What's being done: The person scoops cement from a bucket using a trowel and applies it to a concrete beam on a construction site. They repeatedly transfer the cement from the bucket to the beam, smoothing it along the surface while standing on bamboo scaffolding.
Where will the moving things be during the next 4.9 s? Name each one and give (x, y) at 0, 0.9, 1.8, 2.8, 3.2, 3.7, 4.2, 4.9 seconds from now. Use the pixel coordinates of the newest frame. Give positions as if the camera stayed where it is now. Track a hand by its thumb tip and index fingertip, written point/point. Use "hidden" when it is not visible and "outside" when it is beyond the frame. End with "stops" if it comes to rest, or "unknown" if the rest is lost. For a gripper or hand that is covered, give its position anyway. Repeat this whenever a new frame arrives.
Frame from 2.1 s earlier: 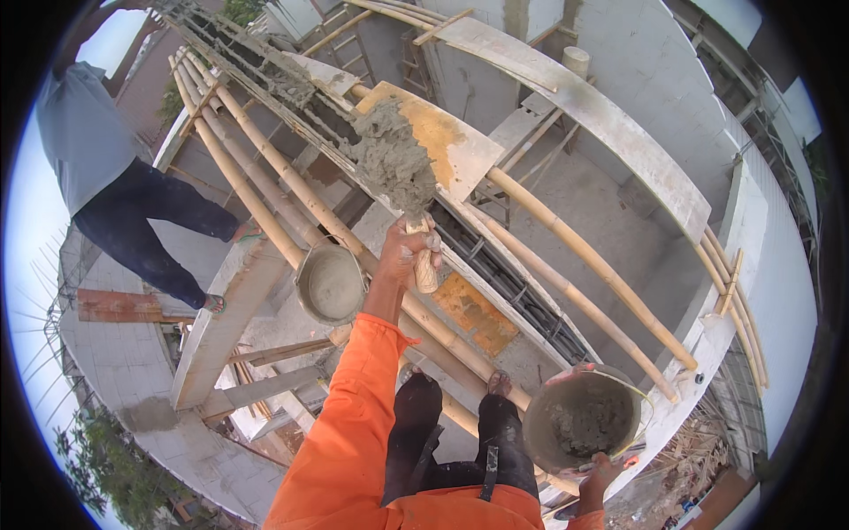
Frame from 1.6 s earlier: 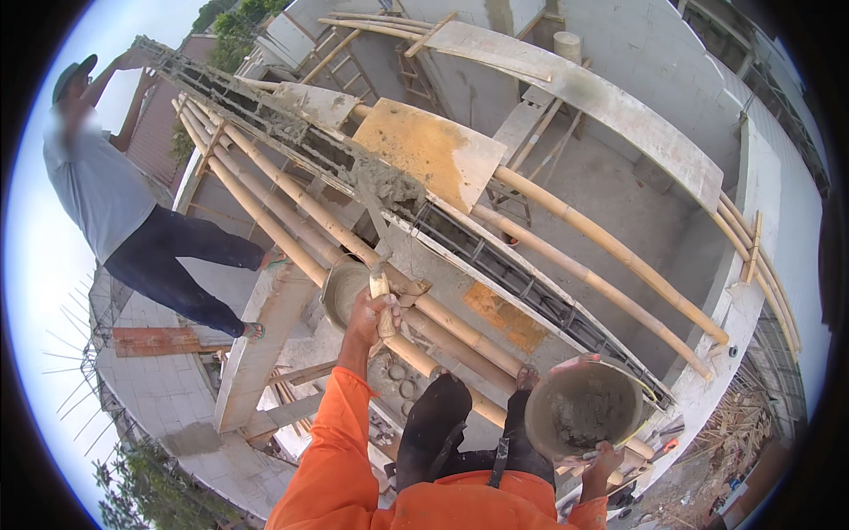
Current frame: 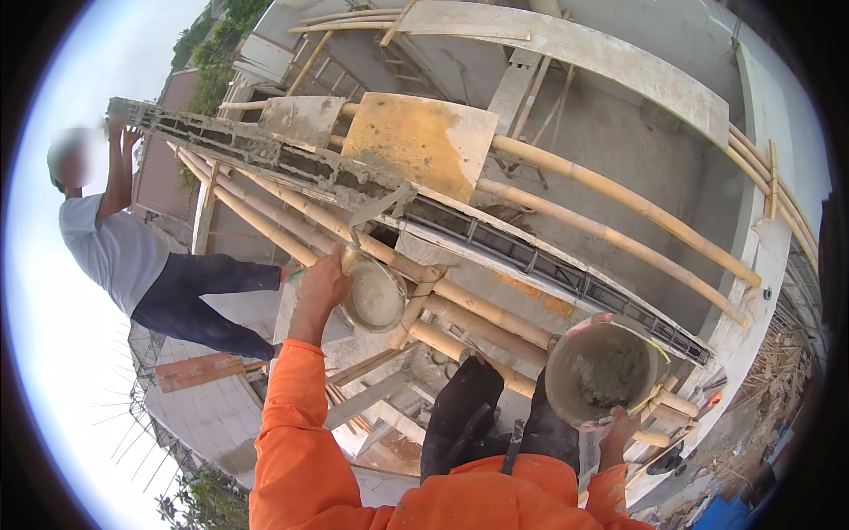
mortar bucket with yellow handle: (601, 374) (599, 380) (567, 372) (564, 367) (568, 361) (582, 360) (589, 364) (590, 360)
wooden-handled trowel: (361, 223) (373, 201) (359, 190) (359, 199) (321, 201) (379, 224) (363, 216) (415, 208)
left hand: (343, 268)/(340, 251) (361, 202)/(358, 204) (349, 199)/(347, 199) (342, 208)/(348, 207) (308, 241)/(308, 213) (395, 269)/(380, 249) (355, 266)/(346, 239) (411, 230)/(409, 232)
right hand: (615, 414)/(637, 398) (606, 420)/(622, 407) (576, 411)/(594, 398) (576, 408)/(591, 394) (582, 400)/(596, 382) (604, 398)/(617, 375) (605, 404)/(617, 387) (600, 406)/(611, 393)

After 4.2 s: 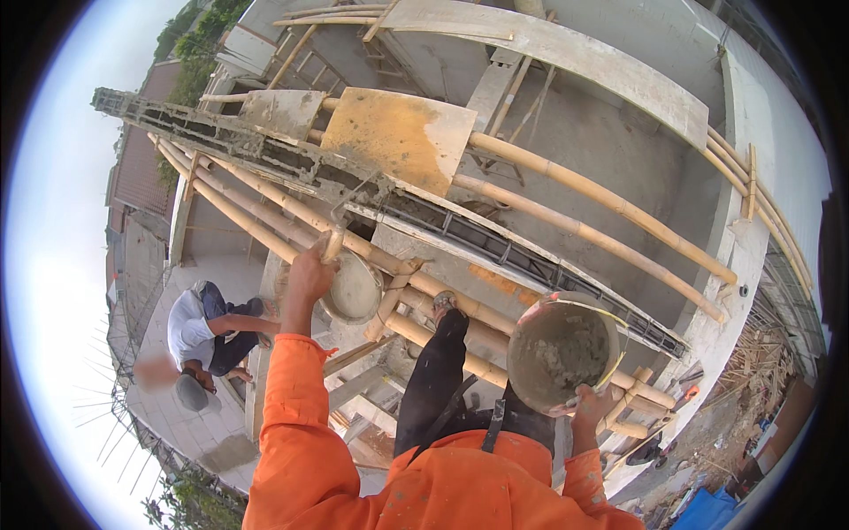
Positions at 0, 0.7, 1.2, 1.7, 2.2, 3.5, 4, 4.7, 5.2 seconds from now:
mortar bucket with yellow handle: (564, 354) (565, 349) (566, 339) (573, 328) (574, 333) (546, 324) (556, 341) (537, 334) (534, 335)
wooden-handled trowel: (344, 209) (393, 202) (432, 294) (551, 341) (526, 291) (473, 291) (349, 188) (380, 217) (323, 201)
left hand: (335, 258)/(326, 232) (390, 224)/(388, 226) (407, 338)/(411, 310) (519, 372)/(534, 343) (508, 332)/(509, 313) (446, 347)/(455, 323) (366, 226)/(377, 212) (375, 255)/(375, 243) (325, 225)/(317, 220)
right hand: (581, 392)/(593, 375) (576, 393)/(586, 380) (585, 381)/(594, 364) (599, 362)/(606, 346) (585, 366)/(593, 365) (587, 364)/(605, 331) (591, 381)/(610, 351) (570, 371)/(586, 345) (565, 374)/(583, 354)

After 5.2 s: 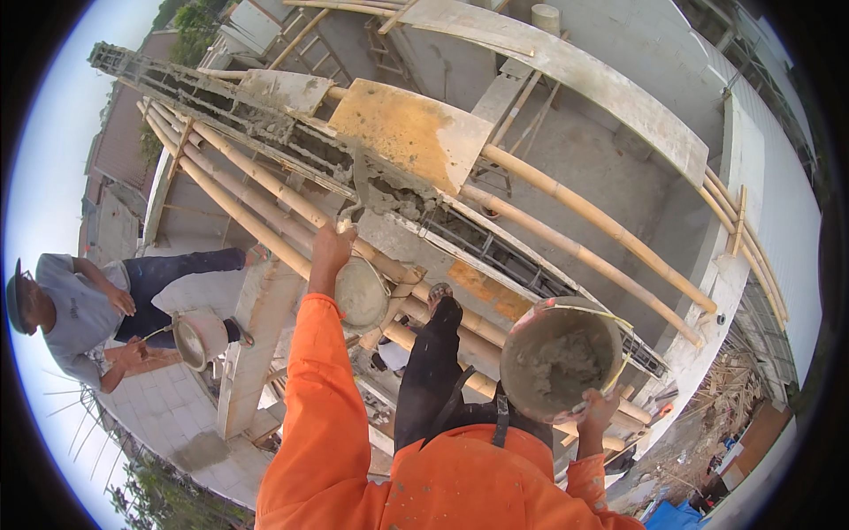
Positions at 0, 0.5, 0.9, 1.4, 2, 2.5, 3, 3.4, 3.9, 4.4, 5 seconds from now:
mortar bucket with yellow handle: (561, 359) (566, 358) (568, 353) (577, 351) (586, 348) (583, 354) (590, 358) (584, 343) (591, 344) (587, 345) (578, 345)
wooden-handled trowel: (357, 203) (420, 229) (415, 236) (520, 315) (563, 381) (509, 283) (481, 279) (568, 310) (585, 332) (564, 340) (553, 306)
left hand: (358, 230)/(346, 223) (418, 256)/(399, 250) (418, 260)/(403, 253) (488, 330)/(488, 322) (521, 395)/(531, 376) (494, 343)/(499, 324) (458, 330)/(463, 306) (544, 327)/(546, 317) (569, 356)/(565, 347) (541, 360)/(539, 349) (541, 336)/(537, 322)
right hand: (589, 395)/(603, 377) (591, 395)/(602, 379) (592, 388)/(606, 370) (598, 380)/(605, 375) (615, 381)/(622, 361) (615, 390)/(630, 368) (620, 393)/(629, 370) (614, 380)/(623, 357) (616, 378)/(623, 353) (618, 374)/(623, 351) (602, 371)/(613, 368)

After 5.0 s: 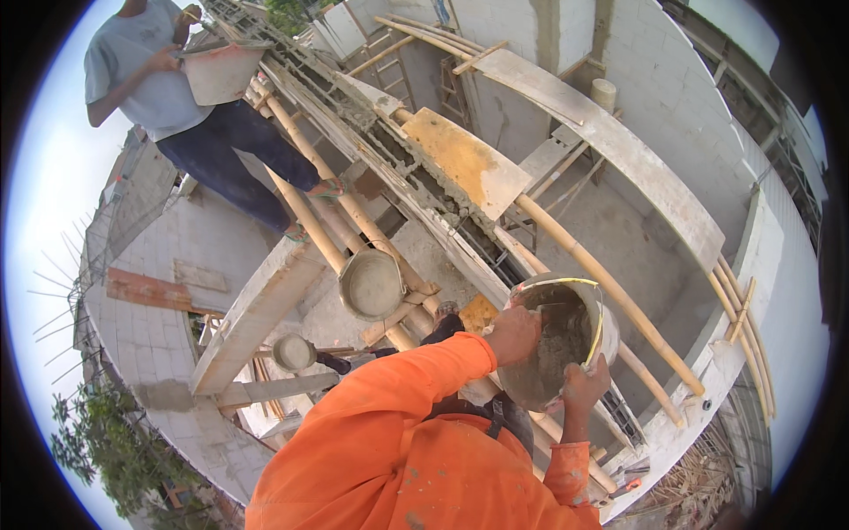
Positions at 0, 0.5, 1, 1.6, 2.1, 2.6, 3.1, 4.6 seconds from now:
mortar bucket with yellow handle: (557, 341) (552, 330) (552, 329) (572, 351) (579, 386) (566, 375) (567, 382) (555, 375)
wooden-handled trowel: (541, 313) (521, 329) (544, 360) (487, 253) (443, 223) (446, 223) (451, 211) (481, 252)
left hand: (526, 336)/(525, 325) (501, 343)/(507, 335) (503, 373)/(521, 360) (470, 301)/(471, 283) (450, 239)/(454, 231) (453, 226)/(451, 227) (453, 207)/(455, 209) (462, 260)/(459, 246)
right hand: (575, 368)/(585, 368) (567, 368)/(575, 356) (595, 370)/(600, 346) (599, 392)/(618, 370) (606, 420)/(627, 403) (592, 411)/(615, 395) (596, 414)/(610, 399) (579, 407)/(599, 394)

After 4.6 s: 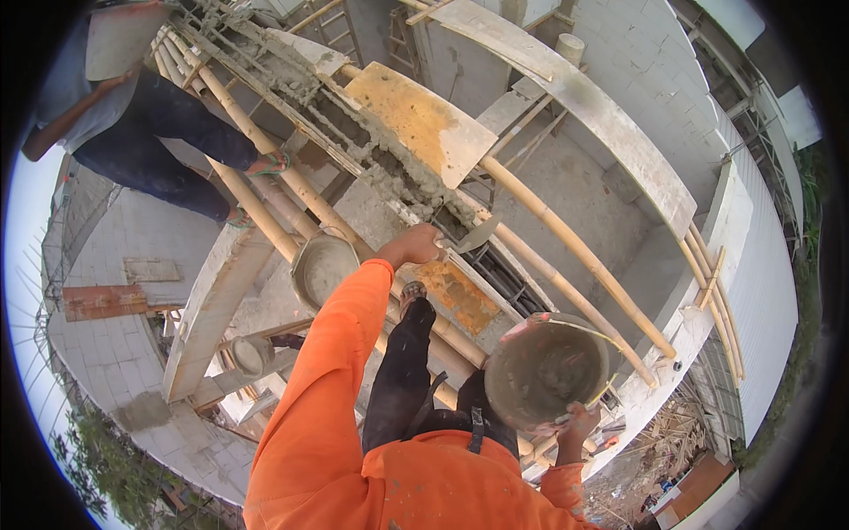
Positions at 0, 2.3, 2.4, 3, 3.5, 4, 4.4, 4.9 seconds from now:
mortar bucket with yellow handle: (547, 374) (543, 369) (542, 371) (556, 356) (553, 344) (551, 350) (551, 342) (561, 329)
wooden-handled trowel: (462, 244) (416, 220) (415, 219) (410, 222) (552, 401) (493, 396) (554, 309) (578, 323)
left hand: (440, 256)/(434, 235) (415, 198)/(418, 210) (416, 197)/(418, 209) (421, 242)/(414, 238) (520, 454)/(517, 422) (456, 426)/(464, 399) (510, 346)/(524, 320) (543, 360)/(559, 331)
right hand: (573, 408)/(592, 392) (566, 406)/(586, 389) (565, 406)/(585, 389) (586, 400)/(593, 384) (590, 393)/(597, 370) (582, 390)/(587, 372) (582, 381)/(588, 357) (597, 372)/(604, 347)

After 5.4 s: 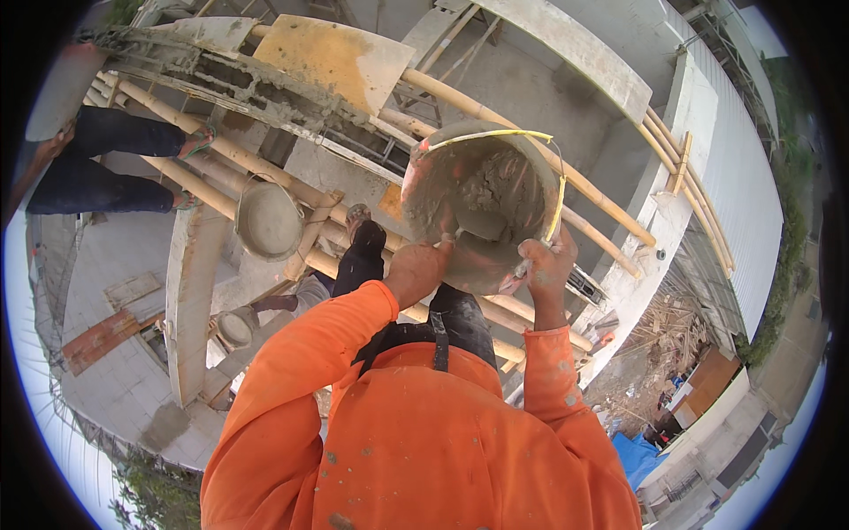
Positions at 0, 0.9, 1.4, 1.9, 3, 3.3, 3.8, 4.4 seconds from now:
mortar bucket with yellow handle: (482, 207) (481, 210) (464, 232) (482, 210) (490, 218) (468, 204) (468, 191) (457, 178)
wooden-handled trowel: (464, 231) (455, 190) (449, 238) (492, 247) (403, 199) (461, 174) (450, 216) (450, 152)
left hand: (431, 260)/(443, 235) (435, 235)/(439, 200) (417, 262)/(429, 241) (451, 298)/(463, 259) (381, 282)/(389, 244) (431, 231)/(435, 195) (423, 250)/(435, 218) (432, 208)/(427, 168)
right hand: (526, 250)/(532, 217) (508, 250)/(521, 250) (502, 275)/(519, 269) (550, 265)/(562, 230) (547, 262)/(551, 239) (524, 248)/(528, 216) (519, 234)/(527, 216) (502, 226)/(512, 212)

